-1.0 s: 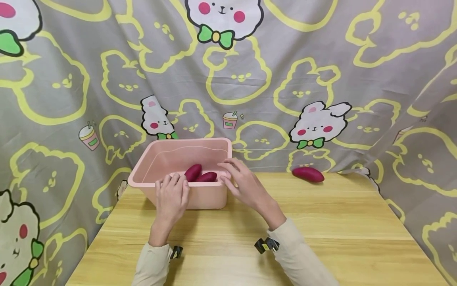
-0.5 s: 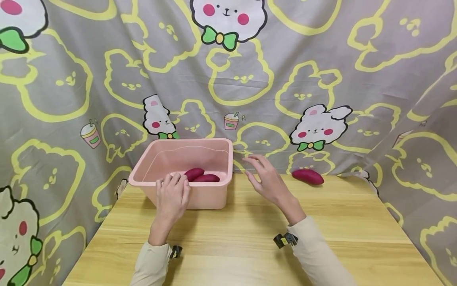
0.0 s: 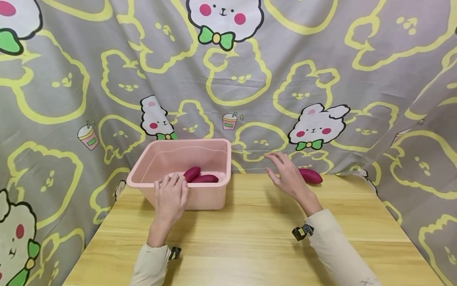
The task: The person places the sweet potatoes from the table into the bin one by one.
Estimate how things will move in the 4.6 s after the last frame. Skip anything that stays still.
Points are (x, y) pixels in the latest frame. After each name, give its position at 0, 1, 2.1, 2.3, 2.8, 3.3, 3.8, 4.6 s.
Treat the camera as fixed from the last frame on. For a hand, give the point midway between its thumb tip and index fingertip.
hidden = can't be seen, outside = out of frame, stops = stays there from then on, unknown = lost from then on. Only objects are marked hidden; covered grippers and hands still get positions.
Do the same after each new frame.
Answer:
right hand: (266, 164) (294, 166) (304, 175) (306, 175) (307, 175) (308, 175) (308, 173) (308, 169)

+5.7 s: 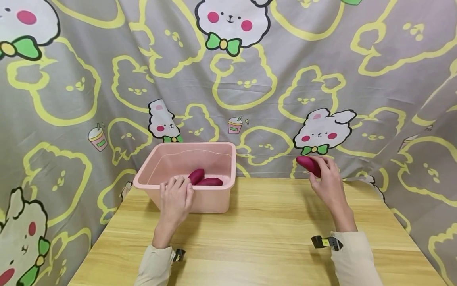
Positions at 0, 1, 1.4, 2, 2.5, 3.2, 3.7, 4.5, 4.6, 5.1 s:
purple sweet potato: (309, 165) (305, 163) (301, 163) (289, 164) (280, 164) (266, 164) (256, 164) (237, 163) (235, 163) (223, 167)
right hand: (314, 166) (309, 165) (304, 165) (292, 166) (283, 166) (268, 166) (258, 166) (239, 165) (237, 165) (224, 168)

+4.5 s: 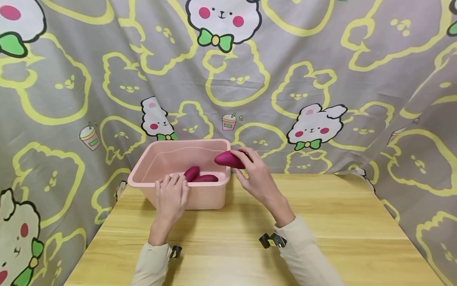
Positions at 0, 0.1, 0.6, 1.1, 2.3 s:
purple sweet potato: (231, 160) (229, 160) (217, 163) (212, 166) (207, 179)
right hand: (233, 162) (232, 161) (219, 165) (214, 167) (208, 170)

